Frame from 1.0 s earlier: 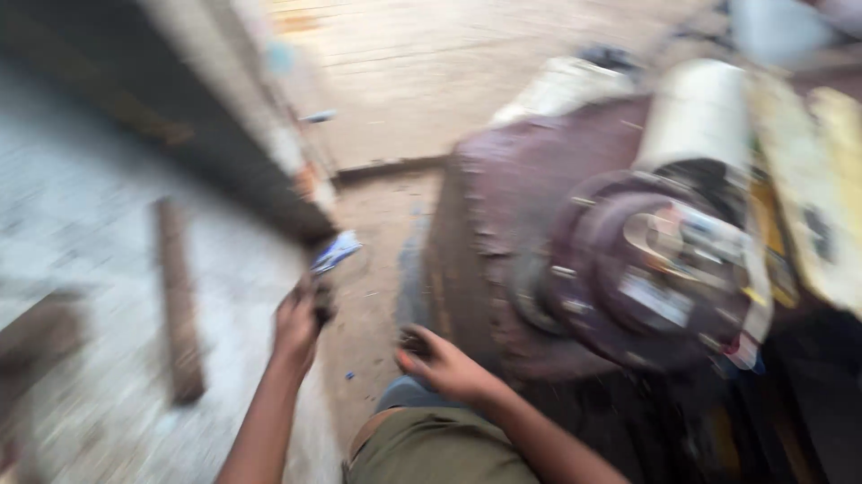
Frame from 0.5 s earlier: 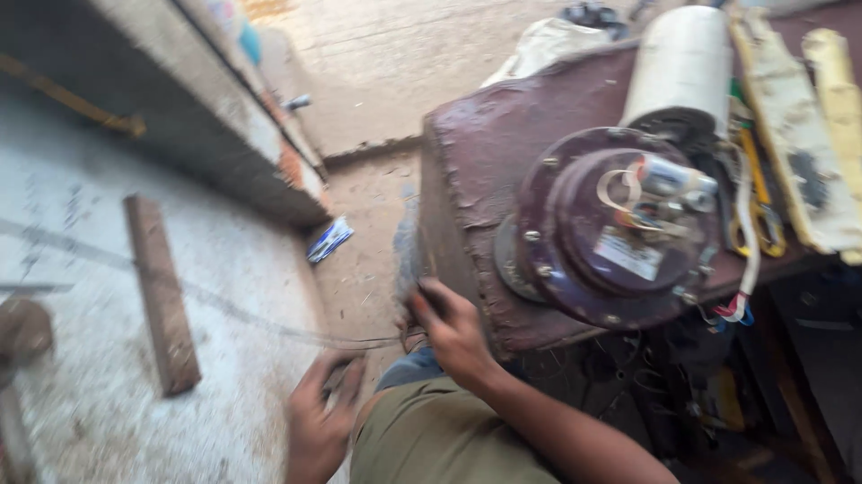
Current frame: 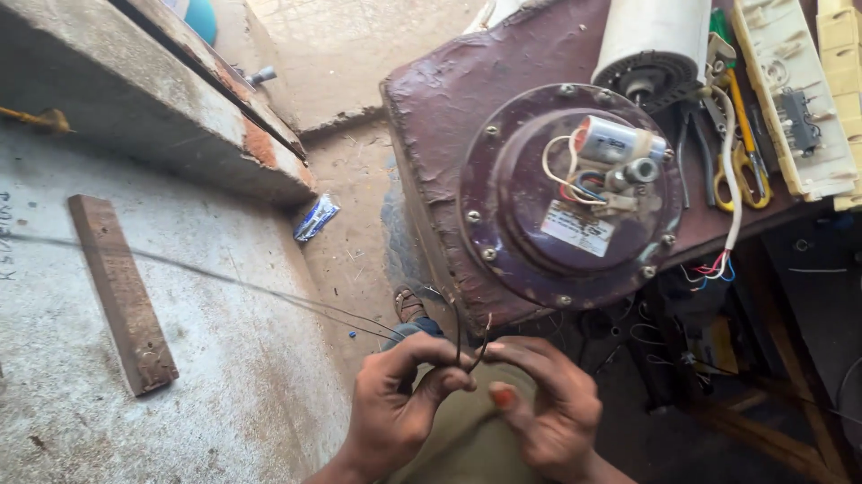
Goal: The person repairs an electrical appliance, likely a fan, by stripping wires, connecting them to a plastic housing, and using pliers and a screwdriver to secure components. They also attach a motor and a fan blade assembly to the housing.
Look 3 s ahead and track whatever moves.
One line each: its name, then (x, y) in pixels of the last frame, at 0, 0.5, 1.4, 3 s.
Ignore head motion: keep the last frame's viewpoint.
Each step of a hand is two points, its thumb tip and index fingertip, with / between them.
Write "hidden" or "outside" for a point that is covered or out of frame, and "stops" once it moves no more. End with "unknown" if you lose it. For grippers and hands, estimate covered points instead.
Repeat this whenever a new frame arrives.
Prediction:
thin black two-lead electrical wire: (391, 335) (508, 323) (448, 288) (341, 261)
left hand: (465, 372)/(461, 361) (508, 333)/(506, 309) (554, 279)/(565, 252) (537, 271)/(539, 249)
right hand: (490, 387)/(492, 352) (687, 378)/(685, 361) (699, 332)/(702, 320) (678, 224)/(684, 216)

